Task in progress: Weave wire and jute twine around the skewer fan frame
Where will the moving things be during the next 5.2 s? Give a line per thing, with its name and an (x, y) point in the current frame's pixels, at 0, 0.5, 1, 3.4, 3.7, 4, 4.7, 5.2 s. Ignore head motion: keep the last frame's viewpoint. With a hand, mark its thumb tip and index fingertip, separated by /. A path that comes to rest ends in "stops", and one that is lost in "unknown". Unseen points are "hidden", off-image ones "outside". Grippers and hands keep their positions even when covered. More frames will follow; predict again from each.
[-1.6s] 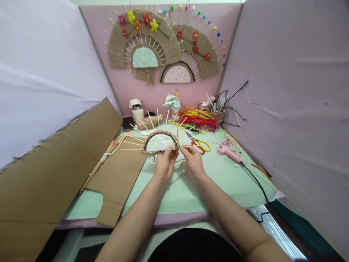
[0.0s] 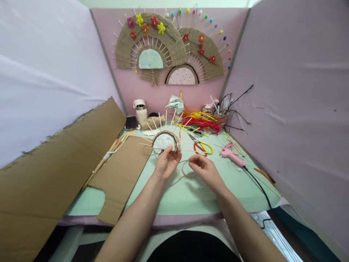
semicircular skewer fan frame: (165, 142) (172, 143) (179, 147) (177, 185) (178, 187) (181, 188) (183, 178) (190, 158)
pink hot glue gun: (232, 155) (232, 155) (232, 155) (215, 176) (207, 178) (206, 178) (224, 186) (238, 178)
loose jute twine strand: (185, 167) (189, 171) (185, 164) (168, 202) hidden hidden hidden (191, 181)
left hand: (172, 145)/(172, 145) (181, 148)/(182, 147) (194, 166)/(194, 165) (166, 173)/(160, 158) (168, 176)/(162, 161) (169, 178)/(167, 165) (171, 174)/(161, 159) (178, 154)/(169, 139)
right hand: (190, 162)/(190, 160) (189, 164)/(190, 145) (200, 142)/(195, 142) (218, 181)/(208, 187) (207, 184)/(198, 191) (206, 184)/(197, 191) (226, 193)/(204, 194) (241, 193)/(211, 186)

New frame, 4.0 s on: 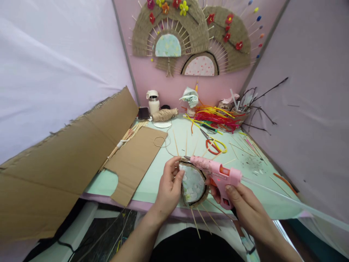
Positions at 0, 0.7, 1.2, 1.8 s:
semicircular skewer fan frame: (193, 183) (199, 173) (212, 154) (211, 142)
pink hot glue gun: (221, 177) (244, 188) (266, 181) (247, 176)
left hand: (182, 171)/(180, 158) (186, 168)/(177, 152) (199, 148)/(190, 131) (193, 148)/(188, 135)
right hand: (223, 183)/(211, 188) (249, 196)/(220, 193) (275, 200)/(232, 186) (252, 189)/(224, 179)

